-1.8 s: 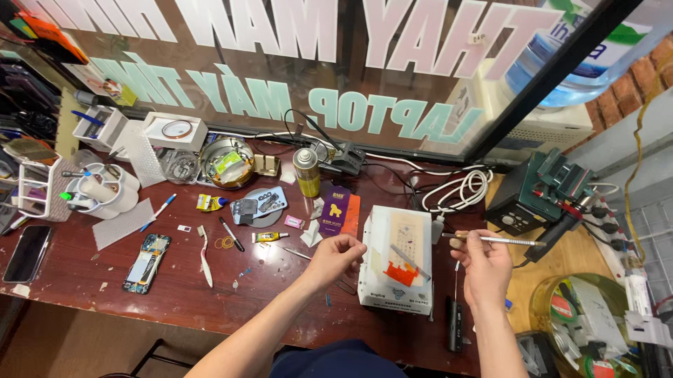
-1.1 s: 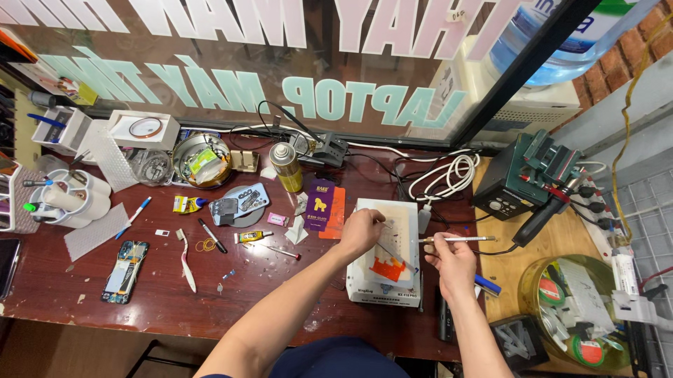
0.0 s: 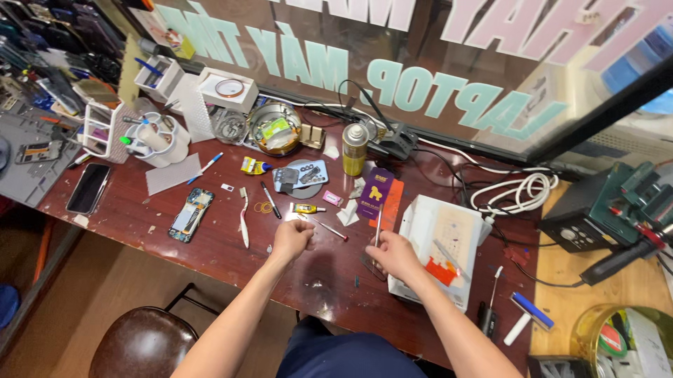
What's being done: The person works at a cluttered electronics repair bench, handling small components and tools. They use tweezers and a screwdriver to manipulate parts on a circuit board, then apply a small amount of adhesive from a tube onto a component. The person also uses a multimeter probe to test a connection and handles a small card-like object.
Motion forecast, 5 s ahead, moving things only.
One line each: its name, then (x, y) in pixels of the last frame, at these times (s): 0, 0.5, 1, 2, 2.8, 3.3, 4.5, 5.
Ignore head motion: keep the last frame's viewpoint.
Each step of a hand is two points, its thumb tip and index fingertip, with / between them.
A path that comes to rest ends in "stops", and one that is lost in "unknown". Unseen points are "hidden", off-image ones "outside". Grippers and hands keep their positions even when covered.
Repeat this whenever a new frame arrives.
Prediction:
slim silver craft knife: (377, 233) (335, 244) (320, 240) (328, 237) stops
left hand: (311, 230)/(313, 229) (266, 261)/(269, 261) (312, 248)/(314, 239) (378, 269)/(376, 274) (340, 268)/(338, 268) (310, 265)/(309, 267) (317, 274)/(313, 279) (345, 296)/(341, 301)
right hand: (370, 250)/(376, 249) (330, 258)/(340, 255) (323, 239)/(321, 240) (389, 271)/(387, 267) (347, 267)/(344, 262) (312, 264)/(312, 261) (320, 277)/(319, 272) (350, 303)/(350, 298)

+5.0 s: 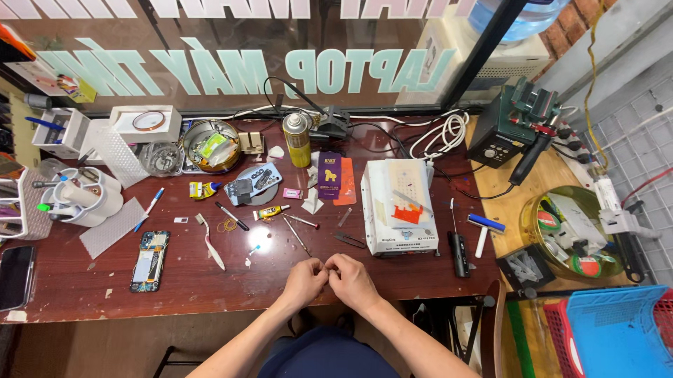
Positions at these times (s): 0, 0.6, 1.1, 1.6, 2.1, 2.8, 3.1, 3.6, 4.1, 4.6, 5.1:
flat metal tweezers: hidden hidden hidden hidden hidden hidden hidden outside outside outside (76, 205)
tiny thin pale strip: hidden hidden (331, 269) (308, 262) (217, 252) (94, 238) (26, 252) (30, 259) (28, 256) (15, 261) (78, 219)
left hand: (325, 270)/(324, 277) (333, 267)/(333, 274) (328, 270)/(327, 277) (304, 263)/(305, 269) (245, 257)/(247, 263) (83, 243)/(88, 248) (21, 257)/(30, 260) (25, 264)/(33, 266) (23, 259)/(32, 261) (9, 266)/(20, 266) (72, 224)/(73, 230)
right hand: (332, 270)/(330, 266) (342, 267)/(337, 263) (340, 264)/(336, 259) (310, 265)/(310, 262) (251, 248)/(250, 248) (100, 231)/(104, 231) (39, 191)/(44, 187) (19, 170)/(25, 172) outside outside (89, 192)/(97, 189)

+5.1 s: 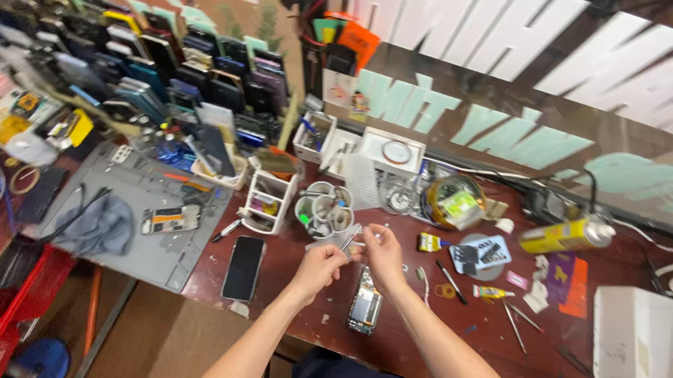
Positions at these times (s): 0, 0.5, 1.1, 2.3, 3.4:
flat metal tweezers: (350, 238) (484, 365) outside outside outside
tiny thin pale strip: (351, 255) (454, 306) outside outside outside
left hand: (345, 258)/(344, 264) (462, 333)/(462, 340) outside outside outside
right hand: (367, 231)/(368, 227) (492, 349)/(490, 337) outside outside outside

